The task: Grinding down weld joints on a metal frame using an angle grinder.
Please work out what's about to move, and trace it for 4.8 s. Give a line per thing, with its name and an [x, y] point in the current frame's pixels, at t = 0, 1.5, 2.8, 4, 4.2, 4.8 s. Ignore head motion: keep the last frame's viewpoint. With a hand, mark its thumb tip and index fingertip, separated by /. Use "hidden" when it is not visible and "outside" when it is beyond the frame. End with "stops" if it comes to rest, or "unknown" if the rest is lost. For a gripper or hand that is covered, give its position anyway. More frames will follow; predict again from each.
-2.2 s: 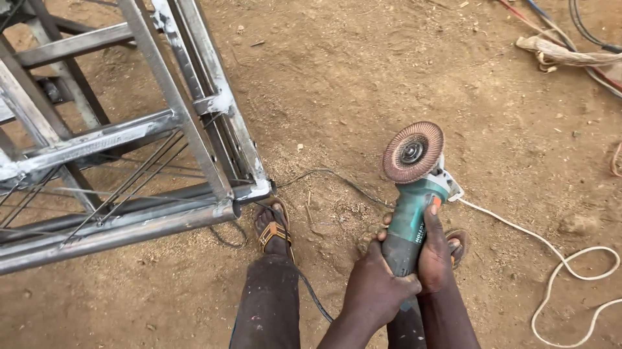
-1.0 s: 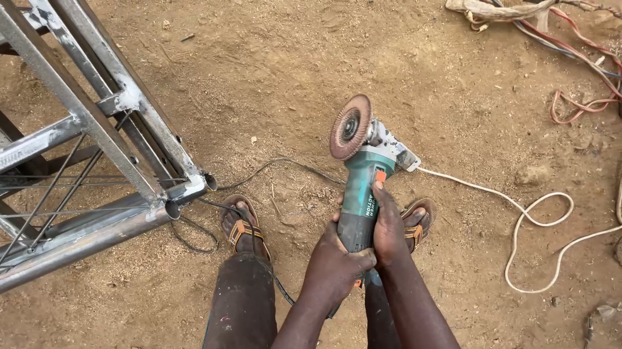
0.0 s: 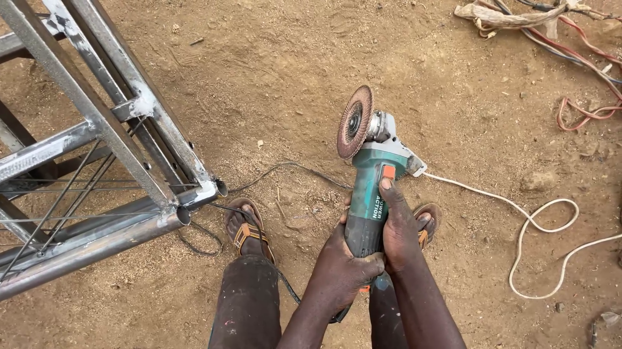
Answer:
teal angle grinder: [373, 184] [361, 185] [333, 260] [242, 279] [222, 260] [268, 267]
left hand: [381, 260]/[373, 237] [376, 245]/[364, 218] outside/[330, 299] outside/[280, 320] outside/[277, 335] outside/[321, 333]
right hand: [384, 182]/[356, 186] [375, 180]/[346, 188] [308, 266]/[314, 265] [211, 327]/[227, 303] [194, 304]/[210, 289] [238, 307]/[261, 283]

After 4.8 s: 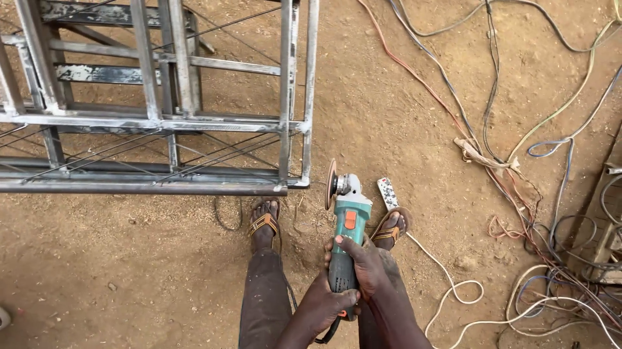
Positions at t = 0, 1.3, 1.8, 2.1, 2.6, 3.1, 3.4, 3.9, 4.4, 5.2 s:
teal angle grinder: [348, 228] [366, 238] [341, 228] [311, 225] [312, 189] [326, 161] [324, 169] [327, 154] [325, 174] [317, 176]
welded steel frame: [126, 107] [126, 107] [126, 107] [126, 107] [126, 107] [143, 116] [142, 111] [137, 112] [135, 114] [132, 114]
left hand: [358, 291]/[355, 272] [369, 309]/[363, 289] [348, 297]/[342, 271] [311, 300]/[310, 273] [277, 251]/[280, 243] [206, 185]/[208, 193] stops
right hand: [336, 238]/[340, 235] [368, 240]/[347, 246] [324, 243]/[334, 233] [293, 241]/[305, 236] [297, 224]/[327, 194] [331, 185]/[343, 155] [339, 194]/[342, 161] [340, 183]/[347, 148] [344, 196]/[340, 165] [335, 198]/[330, 166]

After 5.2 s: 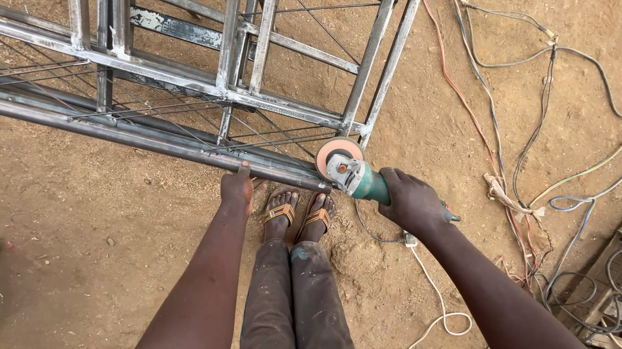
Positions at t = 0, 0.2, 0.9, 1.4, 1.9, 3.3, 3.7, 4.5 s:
teal angle grinder: [367, 183] [369, 179] [375, 178] [376, 167] [383, 163] [382, 85] [392, 59] [414, 26]
welded steel frame: [175, 74] [177, 70] [169, 70] [165, 69] [156, 56] stops
left hand: [242, 167]/[239, 172] [244, 167]/[241, 171] [243, 170]/[243, 175] [242, 171]/[244, 174] [269, 176]/[273, 182] [407, 101]/[372, 119] [424, 68]/[385, 93] [428, 35]/[388, 79]
right hand: [381, 210]/[382, 177] [383, 204]/[385, 172] [382, 210]/[393, 181] [373, 201]/[390, 178] [378, 195]/[397, 172] [383, 113]/[372, 119] [405, 75]/[387, 84] [392, 53]/[407, 64]

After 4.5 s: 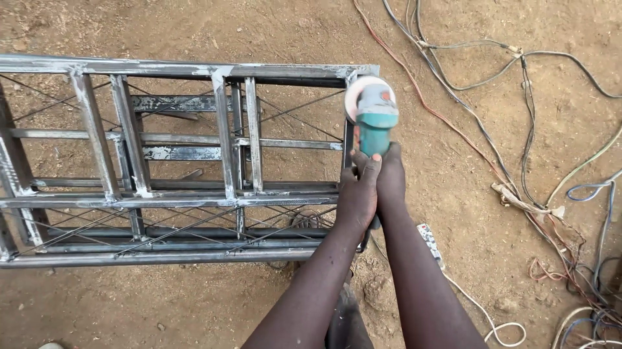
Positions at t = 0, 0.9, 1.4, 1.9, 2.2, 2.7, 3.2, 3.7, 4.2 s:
teal angle grinder: [374, 128] [370, 119] [359, 245] [363, 136] [387, 103] [389, 97] [384, 94] [380, 107] [370, 138]
left hand: [385, 151]/[366, 168] [384, 147]/[369, 161] [372, 270]/[363, 273] [375, 163]/[365, 171] [361, 184]/[342, 173] [333, 202]/[333, 189] [335, 198]/[335, 189] [335, 197]/[334, 187] [311, 201]/[317, 186]
right hand: [362, 153]/[378, 152] [374, 182]/[374, 190] [360, 267]/[368, 265] [350, 166]/[371, 155] [370, 133]/[397, 115] [378, 129]/[404, 107] [375, 127]/[400, 104] [366, 140]/[393, 119] [356, 161]/[377, 151]

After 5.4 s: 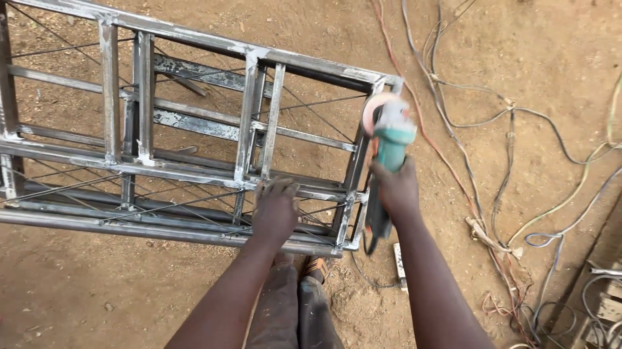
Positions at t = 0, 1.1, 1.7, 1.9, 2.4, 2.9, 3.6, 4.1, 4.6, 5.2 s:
teal angle grinder: [391, 147] [277, 229] [235, 216] [247, 175] [247, 112] [257, 102] [246, 107] [251, 97] [252, 108] [287, 112]
left hand: [296, 204]/[297, 188] [213, 247]/[211, 254] [202, 247]/[208, 255] [206, 207]/[223, 219] [256, 127]/[262, 148] [261, 107]/[253, 130] [253, 116]/[246, 134] [265, 111]/[251, 128] [261, 112]/[254, 127] [282, 115]/[273, 136]
right hand: [367, 166]/[390, 164] [266, 255]/[287, 239] [209, 233]/[243, 229] [213, 190]/[248, 190] [239, 130]/[257, 129] [236, 133]/[255, 125] [249, 128]/[256, 124] [262, 110]/[255, 115] [273, 124]/[269, 128] [265, 126]/[292, 129]

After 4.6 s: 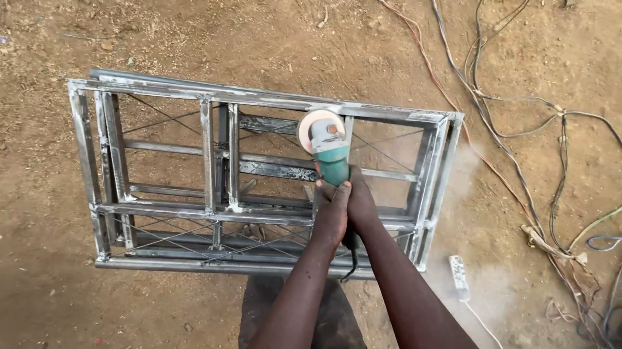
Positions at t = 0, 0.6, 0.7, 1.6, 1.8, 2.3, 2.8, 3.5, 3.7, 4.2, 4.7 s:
teal angle grinder: [331, 160] [361, 160] [384, 159] [387, 155] [438, 162] [372, 149] [262, 136] [200, 118] [179, 116] [183, 152] [229, 140]
welded steel frame: [260, 189] [260, 189] [258, 190] [258, 191] [261, 187] [259, 184] [248, 186] [215, 177] [214, 175] [225, 177] [250, 166]
left hand: [351, 171]/[332, 176] [368, 171]/[346, 180] [359, 203]/[349, 180] [329, 224]/[317, 197] [332, 224]/[319, 201] [296, 213]/[288, 200] [117, 214]/[83, 211] [100, 214]/[91, 209] [98, 206]/[95, 209] [93, 171]/[108, 188] [131, 146]/[136, 159]
right hand: [351, 172]/[343, 173] [343, 175]/[362, 171] [361, 173]/[384, 172] [362, 174]/[391, 167] [414, 174]/[436, 174] [354, 162]/[378, 161] [245, 153]/[274, 143] [181, 139]/[216, 132] [162, 136]/[197, 126] [154, 170]/[187, 166] [202, 159]/[236, 158]

